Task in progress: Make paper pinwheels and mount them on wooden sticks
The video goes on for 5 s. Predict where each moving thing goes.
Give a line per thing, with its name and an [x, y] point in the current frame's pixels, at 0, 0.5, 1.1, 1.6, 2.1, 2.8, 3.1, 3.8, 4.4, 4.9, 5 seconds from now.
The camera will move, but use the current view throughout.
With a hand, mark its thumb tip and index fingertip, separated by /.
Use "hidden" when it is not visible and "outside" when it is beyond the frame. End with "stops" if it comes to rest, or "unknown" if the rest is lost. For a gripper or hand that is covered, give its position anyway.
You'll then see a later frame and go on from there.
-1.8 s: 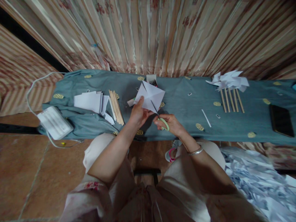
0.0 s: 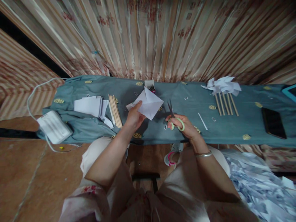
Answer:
white paper square with diagonal cuts: [148, 103] [159, 117] [157, 109] [147, 103] stops
green-handled scissors: [174, 117] [176, 113] [172, 110] [166, 117] [159, 124] stops
left hand: [142, 101]/[144, 100] [157, 111]/[158, 112] [160, 112]/[161, 112] [143, 104]/[146, 101] [141, 100]/[144, 97] stops
right hand: [170, 119]/[167, 121] [167, 118]/[167, 114] [163, 111]/[166, 111] [159, 117]/[158, 118] [155, 128]/[155, 131] [155, 127]/[154, 130] [155, 127]/[154, 130] [155, 127]/[154, 130] [154, 127]/[154, 130] [153, 130]/[154, 130] [152, 130]/[154, 130]

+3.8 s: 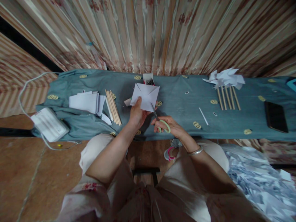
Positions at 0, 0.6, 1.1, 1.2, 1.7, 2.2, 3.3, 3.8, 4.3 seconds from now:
white paper square with diagonal cuts: [145, 97] [145, 96] [145, 96] [145, 96] [147, 98] [149, 99] [148, 99] [145, 98] [152, 110]
green-handled scissors: [158, 119] [158, 119] [157, 119] [157, 119] [158, 119] [158, 119] [158, 118] [159, 123] [184, 113]
left hand: [141, 96]/[144, 94] [141, 97]/[144, 94] [140, 96]/[143, 93] [140, 96]/[143, 94] [143, 98]/[146, 96] [144, 99]/[148, 96] [144, 98]/[148, 96] [140, 97]/[143, 94] [149, 107]/[156, 106]
right hand: [154, 123]/[153, 126] [153, 123]/[153, 126] [152, 126]/[153, 126] [152, 126]/[153, 126] [153, 124]/[153, 125] [153, 123]/[153, 124] [151, 125]/[154, 124] [154, 131]/[157, 127] [181, 116]/[186, 109]

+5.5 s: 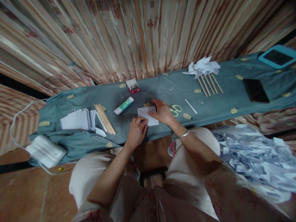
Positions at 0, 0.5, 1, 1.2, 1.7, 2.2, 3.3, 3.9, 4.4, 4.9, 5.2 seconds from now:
left hand: [146, 125]/[148, 121] [145, 128]/[147, 122] [143, 128]/[145, 126] [142, 129]/[145, 127] [139, 126]/[141, 123] [148, 126]/[149, 117] [149, 126]/[149, 118] [129, 119]/[129, 111] [144, 121]/[145, 114] [142, 123]/[142, 112] [140, 126]/[140, 115]
right hand: [150, 112]/[151, 101] [153, 110]/[152, 101] [156, 108]/[152, 102] [158, 106]/[153, 102] [158, 113]/[150, 112] [158, 123]/[150, 121] [166, 125]/[159, 128] [164, 114]/[157, 112] [151, 122]/[145, 116] stops

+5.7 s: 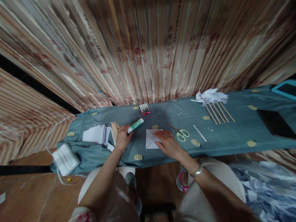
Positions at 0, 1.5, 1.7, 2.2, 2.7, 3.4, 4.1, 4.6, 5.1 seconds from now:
green and white glue stick: [136, 125] [167, 124] [168, 125] [169, 127] [165, 129] [165, 128] [160, 128] [158, 128] [157, 130]
white glue stick cap: [129, 129] [138, 131] stops
left hand: [131, 131]/[131, 125] [141, 133]/[142, 127] [140, 133]/[143, 126] [156, 145]/[158, 137] [161, 155]/[161, 142] stops
right hand: [156, 142]/[153, 135] [169, 118]/[163, 123] [168, 121]/[165, 123] [167, 126]/[166, 128] [166, 122]/[164, 130] [157, 135]/[163, 135] [154, 135]/[160, 134] [153, 136]/[158, 134] [152, 138]/[156, 135]

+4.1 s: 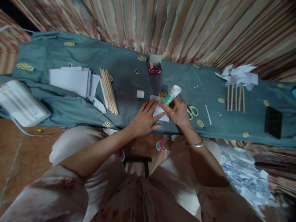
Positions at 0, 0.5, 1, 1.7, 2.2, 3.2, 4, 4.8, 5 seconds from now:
green and white glue stick: [171, 96] [168, 96] [166, 98] [165, 100] [170, 101] [173, 97] [171, 94] [166, 94] [164, 95]
right hand: [160, 103]/[165, 104] [158, 104]/[162, 103] [156, 106]/[161, 104] [157, 109]/[161, 107] [160, 109]/[165, 108] [161, 105]/[166, 105] [160, 101]/[165, 102] [157, 102]/[162, 100] [155, 102]/[161, 100]

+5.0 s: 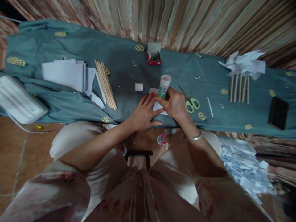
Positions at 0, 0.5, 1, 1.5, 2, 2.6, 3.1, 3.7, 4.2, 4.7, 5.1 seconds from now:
green and white glue stick: [164, 87] [162, 92] [164, 96] [175, 97] [179, 92] [168, 90] [170, 91] [170, 93] [168, 92] [167, 90] [170, 91]
right hand: [154, 95]/[161, 93] [153, 101]/[159, 96] [156, 103]/[160, 100] [163, 102]/[165, 98] [167, 98]/[170, 97] [159, 98]/[163, 95] [161, 99]/[165, 97] [161, 101]/[165, 100] [159, 101]/[162, 97] [158, 97]/[162, 94] [161, 98]/[166, 97]

